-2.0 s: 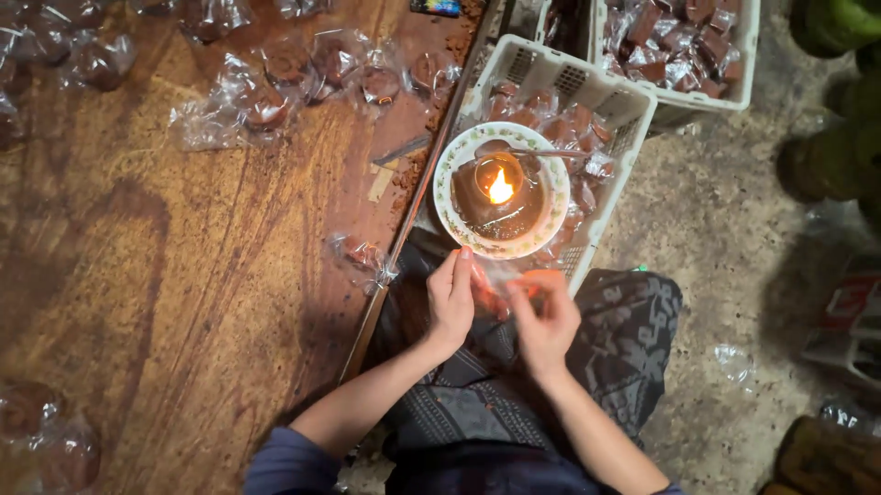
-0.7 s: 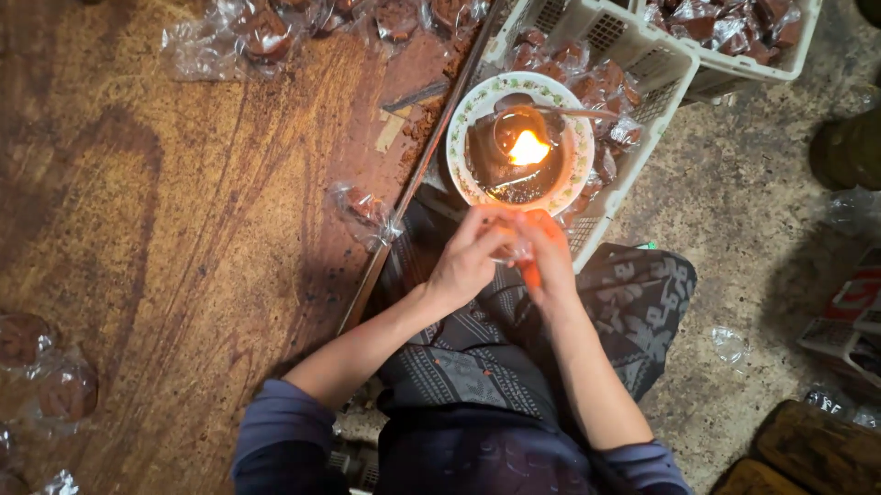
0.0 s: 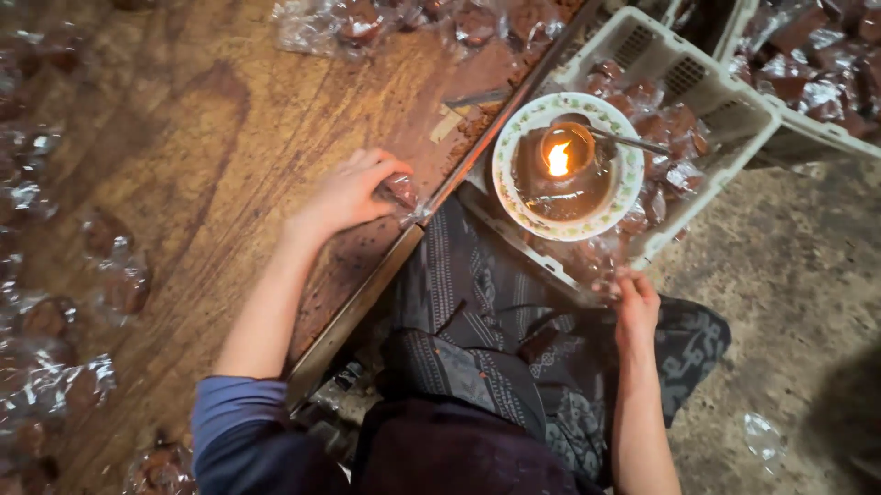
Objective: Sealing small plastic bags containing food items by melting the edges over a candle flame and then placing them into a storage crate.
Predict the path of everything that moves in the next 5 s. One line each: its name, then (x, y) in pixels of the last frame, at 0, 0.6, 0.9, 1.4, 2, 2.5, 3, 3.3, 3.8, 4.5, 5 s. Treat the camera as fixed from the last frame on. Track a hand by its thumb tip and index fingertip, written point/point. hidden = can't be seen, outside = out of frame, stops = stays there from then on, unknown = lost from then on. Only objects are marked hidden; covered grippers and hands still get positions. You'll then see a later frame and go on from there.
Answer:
bagged brown sugar cake: (399, 191) (579, 235) (582, 273) (579, 297) (564, 260) (556, 258) (571, 238) (563, 239) (562, 261) (581, 285) hidden
left hand: (390, 212)/(407, 173) (585, 271)/(590, 220) (595, 285)/(595, 272) (603, 306)/(595, 289) (562, 231)/(561, 238) (565, 238)/(547, 256) (588, 248)/(574, 246) (571, 259)/(563, 231) (555, 260)/(563, 270) (485, 279)/(494, 275) unknown
right hand: (618, 272)/(620, 270) (617, 275)/(611, 273) (584, 260)/(594, 240) (590, 266)/(611, 291) (584, 246)/(586, 265) (546, 265)/(555, 250) (581, 217)/(584, 226) (575, 223)/(579, 231) (568, 248)/(575, 261) (601, 273)/(599, 279) (574, 285)/(570, 284)

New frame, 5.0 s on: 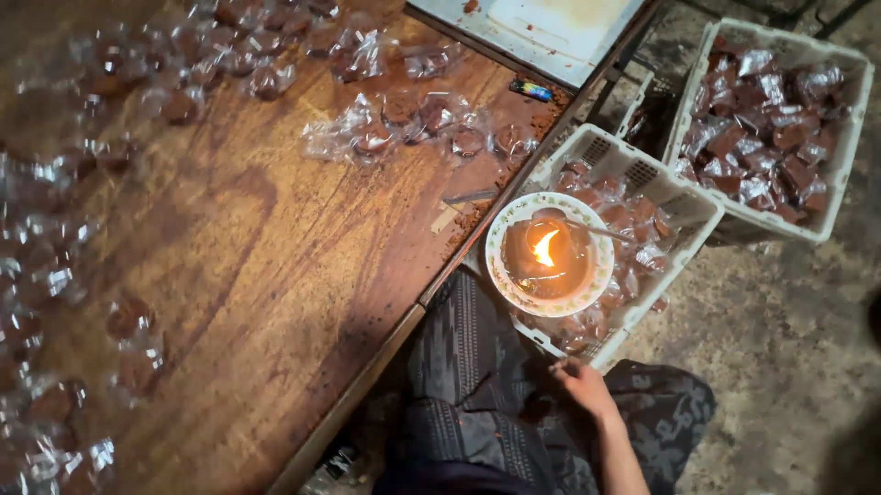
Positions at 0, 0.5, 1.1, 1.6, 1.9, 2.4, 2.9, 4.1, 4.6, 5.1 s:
bagged brown sugar cake: hidden hidden hidden hidden (427, 231) (414, 267) (507, 326) (532, 318) (573, 339) hidden
bagged brown sugar cake: hidden hidden hidden hidden (472, 245) (472, 245) (472, 245) (472, 245) (472, 245) (451, 228)
bagged brown sugar cake: (370, 142) (370, 142) (386, 138) (419, 155) (452, 185) stops
right hand: (558, 370)/(555, 369) (540, 378)/(536, 376) (549, 369)/(543, 367) (535, 365)/(532, 360) (537, 365)/(532, 361) (513, 345)/(510, 340) (517, 310)/(522, 314) (536, 295)/(549, 311) (582, 334)/(587, 316) (545, 359)/(543, 345)

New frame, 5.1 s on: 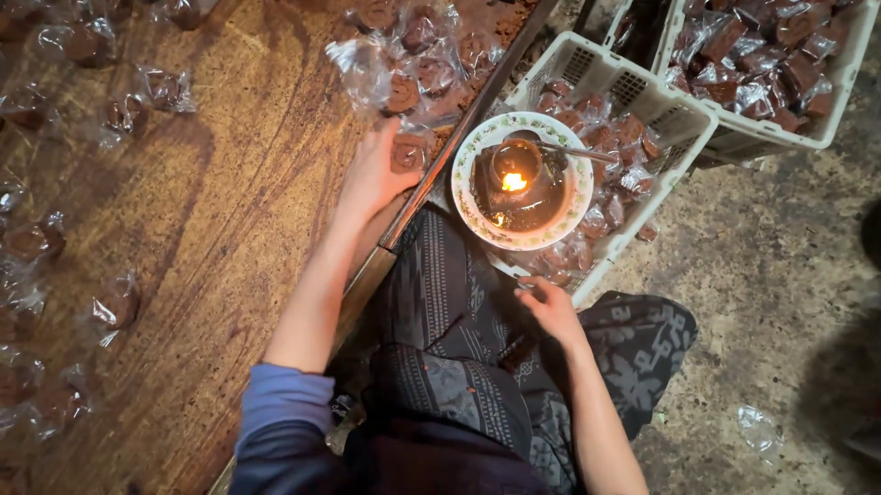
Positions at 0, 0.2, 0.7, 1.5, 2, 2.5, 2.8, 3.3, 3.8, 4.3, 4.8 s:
bagged brown sugar cake: (407, 151) (405, 155) (532, 250) (482, 271) (494, 252) (495, 262) (542, 297) hidden hidden hidden hidden
bagged brown sugar cake: (398, 92) (398, 92) (398, 92) (398, 92) (398, 92) (398, 92) (398, 92) (401, 97) (526, 265) (510, 245) (532, 263)
left hand: (423, 178)/(401, 128) (427, 168)/(402, 147) (534, 274)/(503, 192) (496, 243)/(496, 238) (521, 272)/(513, 257) (494, 265)/(506, 267) (516, 287)/(530, 243) (410, 109)/(413, 80) (518, 237)/(526, 222) (523, 262)/(516, 235) (546, 278)/(521, 268)
right hand: (517, 298)/(518, 284) (519, 297)/(520, 287) (532, 262)/(543, 238) (494, 265)/(497, 256) (522, 239)/(525, 244) (529, 247)/(542, 252) (561, 275)/(554, 274) (547, 299)/(544, 290) (521, 282)/(543, 246) (537, 272)/(551, 264) (573, 287)/(576, 267)

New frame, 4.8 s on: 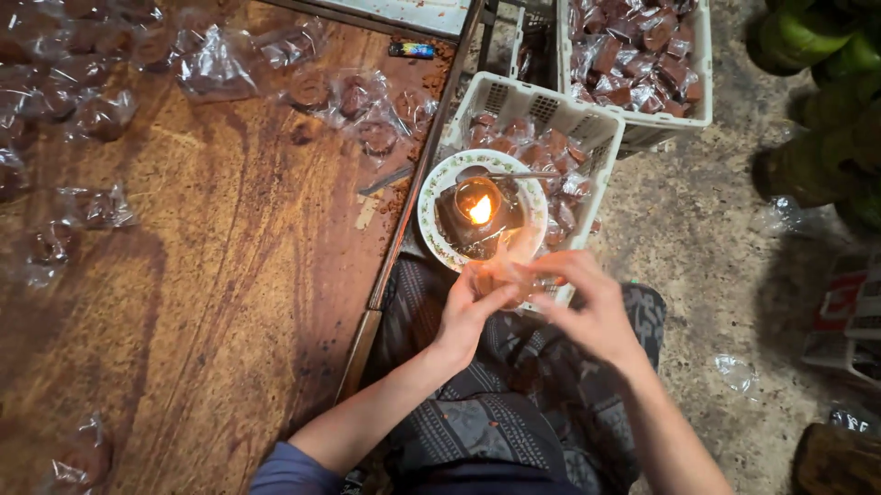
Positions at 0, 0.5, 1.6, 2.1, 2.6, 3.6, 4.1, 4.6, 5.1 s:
bagged brown sugar cake: (501, 279) (512, 312) (492, 305) (475, 296) (475, 261) (535, 278) hidden hidden hidden
bagged brown sugar cake: (377, 136) (377, 136) (377, 136) (377, 136) (377, 136) (377, 136) (501, 269) (502, 273) (474, 296)
left hand: (517, 288)/(492, 286) (542, 328)/(542, 306) (500, 276)/(497, 280) (463, 268)/(467, 279) (486, 277)/(474, 255) (357, 154)/(351, 156) (479, 237)/(484, 239) (513, 283)/(503, 269) (469, 262)/(464, 280)
right hand: (544, 289)/(539, 270) (528, 312)/(536, 292) (499, 293)/(508, 287) (468, 291)/(470, 284) (480, 238)/(486, 252) (537, 287)/(527, 283) (485, 303)/(504, 241) (518, 264)/(515, 270) (465, 295)/(468, 293)

